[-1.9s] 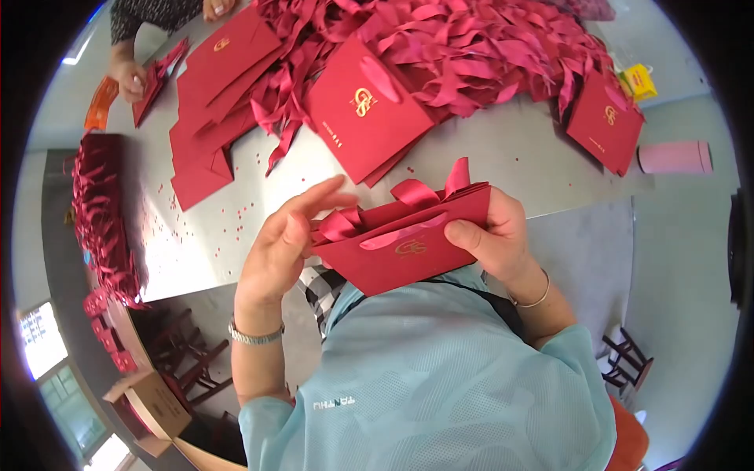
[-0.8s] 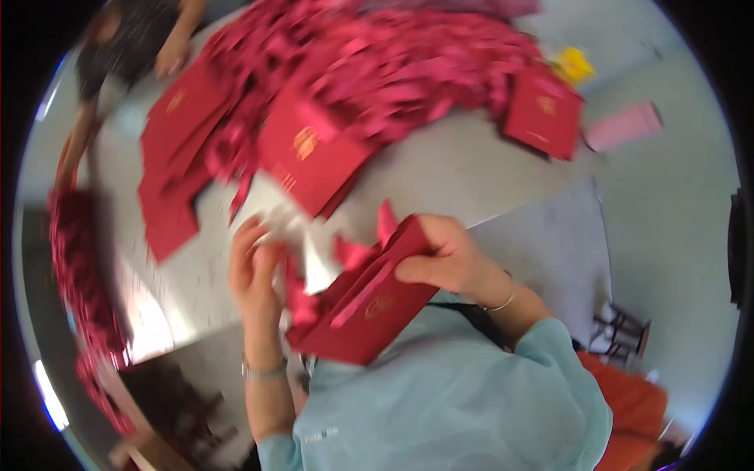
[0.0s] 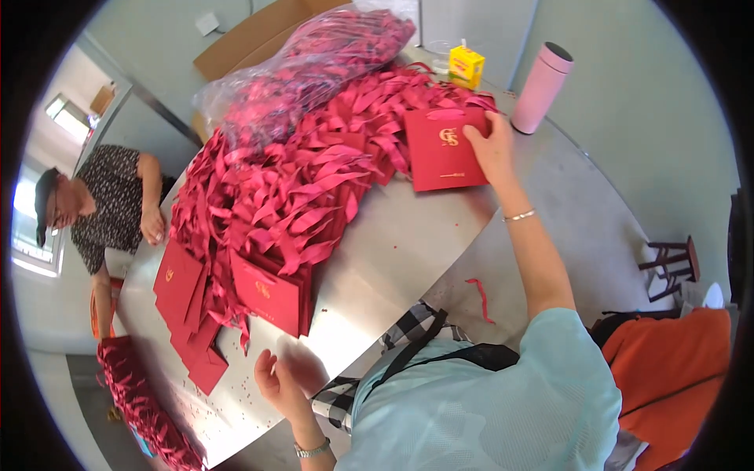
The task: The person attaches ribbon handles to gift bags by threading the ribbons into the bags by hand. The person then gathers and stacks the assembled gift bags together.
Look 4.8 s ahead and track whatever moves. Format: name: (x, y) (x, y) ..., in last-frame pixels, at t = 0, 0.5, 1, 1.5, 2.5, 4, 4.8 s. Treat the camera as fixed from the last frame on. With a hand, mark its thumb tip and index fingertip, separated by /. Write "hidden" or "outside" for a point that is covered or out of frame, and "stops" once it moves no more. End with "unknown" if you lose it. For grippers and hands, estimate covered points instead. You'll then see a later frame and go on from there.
red gift bag with ribbon handles: (448, 148) (460, 176) (459, 168) hidden hidden (437, 189) (437, 189)
left hand: (279, 362)/(266, 352) (303, 347)/(272, 332) (308, 335)/(278, 325) (289, 317)/(293, 322) (287, 316)/(294, 323) (272, 281)/(254, 238) (263, 307)/(237, 271)
right hand: (467, 127)/(486, 114) (481, 136)/(496, 125) (469, 154)/(482, 134) (333, 245)/(332, 213) (336, 230)/(328, 218) (308, 314)/(323, 254) (308, 309)/(310, 256)

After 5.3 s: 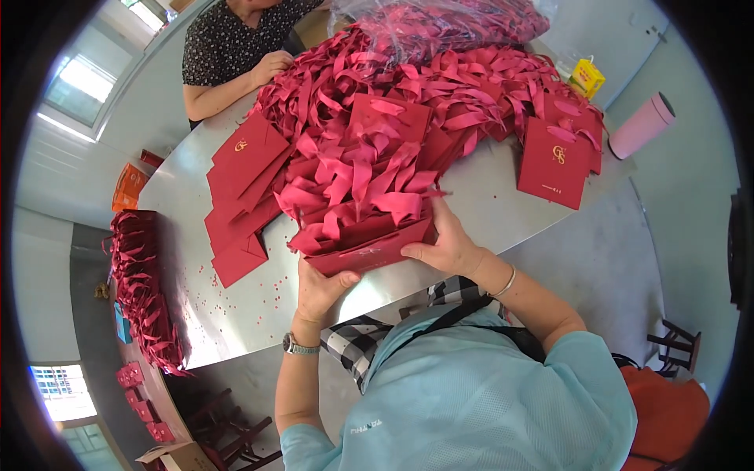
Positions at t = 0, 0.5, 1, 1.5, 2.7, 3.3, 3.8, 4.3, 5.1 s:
stack of red gift bags with ribbons: (365, 221) (364, 232) (366, 228) (357, 260) (360, 267) (349, 253) (355, 238) (288, 240) (295, 262)
red gift bag with ribbon handles: (386, 125) (386, 125) (386, 125) (386, 125) (386, 125) (386, 125) (386, 125) (386, 125) (360, 181)
left hand: (361, 282)/(335, 231) (365, 288)/(335, 252) (359, 270)/(348, 254) (363, 282)/(359, 261) (368, 289)/(361, 269) (381, 273)/(371, 245) (375, 254)/(357, 232) (263, 277)/(269, 249) (279, 277)/(283, 251)
right hand: (402, 254)/(410, 191) (399, 271)/(388, 234) (413, 272)/(398, 232) (377, 218)/(321, 186) (372, 229)/(350, 208) (354, 232)/(328, 180) (354, 267)/(317, 189) (425, 155)/(431, 144) (396, 182)/(404, 169)

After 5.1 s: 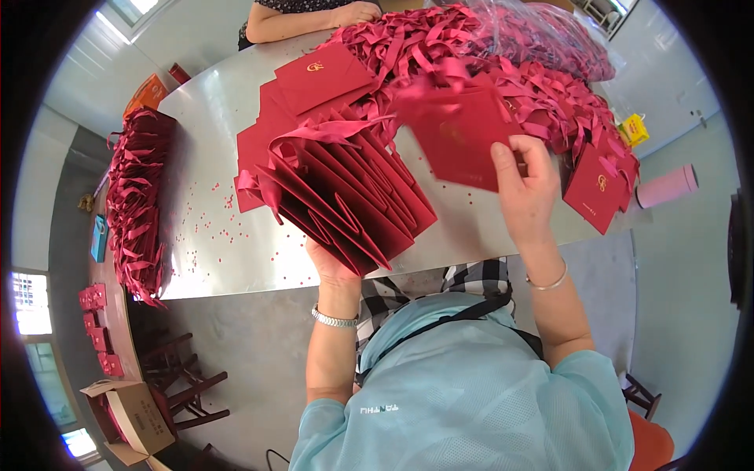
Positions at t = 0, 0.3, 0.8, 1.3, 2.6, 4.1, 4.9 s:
stack of red gift bags with ribbons: (344, 200) (358, 192) (354, 195) (358, 195) (354, 194) (356, 194) (364, 199)
red gift bag with ribbon handles: (459, 135) (399, 155) hidden hidden hidden hidden hidden
red gift bag with ribbon handles: hidden (488, 116) (472, 122) (484, 134) (407, 173) hidden hidden
red gift bag with ribbon handles: hidden hidden hidden hidden (490, 115) (490, 115) (431, 187)
right hand: (492, 149)/(502, 141) (424, 176)/(426, 149) (475, 151)/(471, 162) (495, 161)/(498, 166) (421, 218)/(409, 163) (502, 153)/(520, 147) (446, 163)/(441, 135)

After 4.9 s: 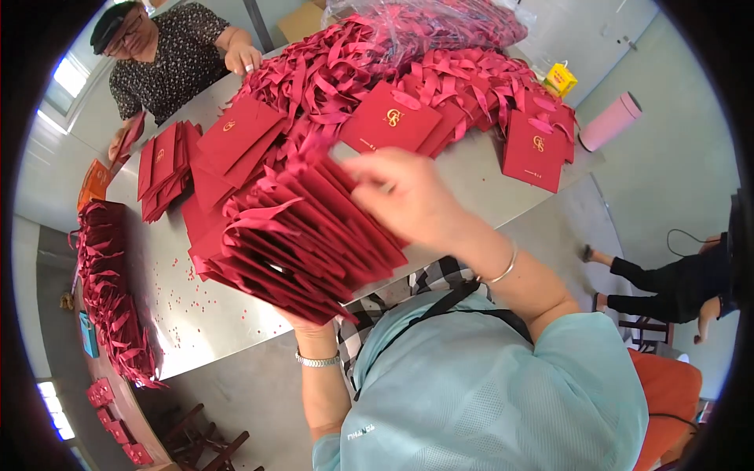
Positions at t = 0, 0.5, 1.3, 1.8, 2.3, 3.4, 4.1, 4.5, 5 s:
stack of red gift bags with ribbons: (300, 241) (293, 244) (300, 240) (300, 241) (298, 238) (286, 256) (291, 263) stops
red gift bag with ribbon handles: (391, 122) (391, 122) (410, 123) (395, 129) (407, 130) hidden hidden hidden hidden
left hand: (267, 276)/(279, 238) (263, 263)/(289, 228) (259, 272)/(280, 241) (260, 270)/(280, 238) (262, 270)/(278, 239) (265, 271)/(274, 238) (267, 271)/(275, 242) (270, 266)/(279, 237) (276, 258)/(286, 229)
right hand: (363, 185)/(349, 160) (342, 187)/(330, 181) (431, 131)/(484, 108) (421, 129)/(476, 113) (434, 104)/(453, 77) (305, 215)/(292, 166) (331, 242)/(306, 260) (322, 284)/(312, 257) (331, 273)/(284, 259)

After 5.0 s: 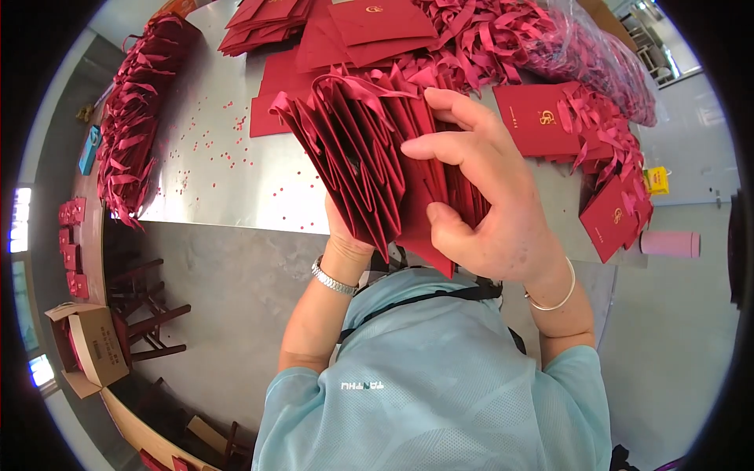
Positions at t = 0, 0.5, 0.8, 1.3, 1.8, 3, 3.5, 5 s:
stack of red gift bags with ribbons: (377, 165) (378, 163) (375, 164) (394, 142) (414, 141) (425, 127) (415, 98) (442, 128)
left hand: (349, 154)/(375, 134) (362, 161)/(380, 139) (344, 161)/(376, 142) (334, 165)/(354, 130) (390, 203)/(388, 177) (405, 158)/(402, 134) (398, 139)/(383, 103) (451, 136)/(436, 50)
right hand: (444, 203)/(419, 157) (457, 204)/(437, 194) (429, 218)/(438, 201) (457, 184)/(483, 79) (456, 201)/(470, 117) (495, 49)/(477, 18) (452, 144)/(488, 74) (474, 161)/(477, 105)

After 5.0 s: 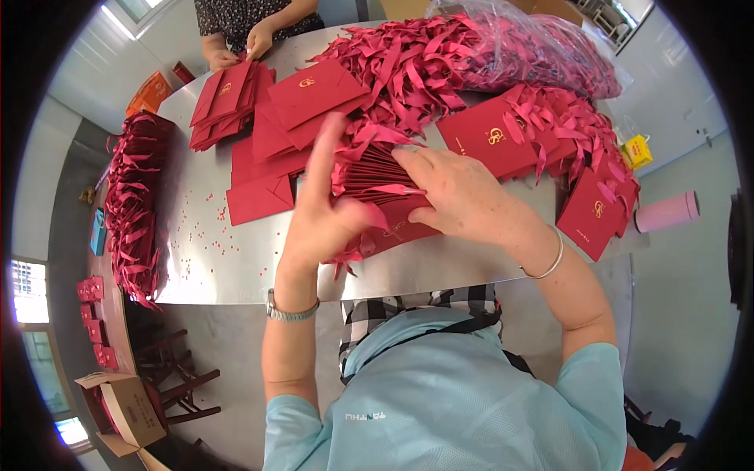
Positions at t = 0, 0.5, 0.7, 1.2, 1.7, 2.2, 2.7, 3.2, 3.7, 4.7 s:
stack of red gift bags with ribbons: (379, 191) (370, 206) (367, 205) (407, 141) (391, 226) (388, 253) (398, 266) (393, 273) (396, 293) (405, 194)
left hand: (371, 208)/(347, 123) (346, 197)/(344, 189) (311, 201)/(306, 195) (291, 275)/(244, 235) (362, 264)/(335, 227) (337, 241)/(325, 222) (291, 233)/(290, 220) (327, 287)/(318, 272) (305, 227)/(298, 212) (398, 260)/(302, 204)
right hand: (418, 211)/(405, 159) (416, 216)/(403, 170) (420, 219)/(401, 169) (449, 141)/(437, 118) (449, 212)/(426, 204) (445, 235)/(423, 223) (444, 250)/(422, 233) (454, 245)/(434, 235) (455, 263)/(432, 245) (448, 224)/(439, 193)

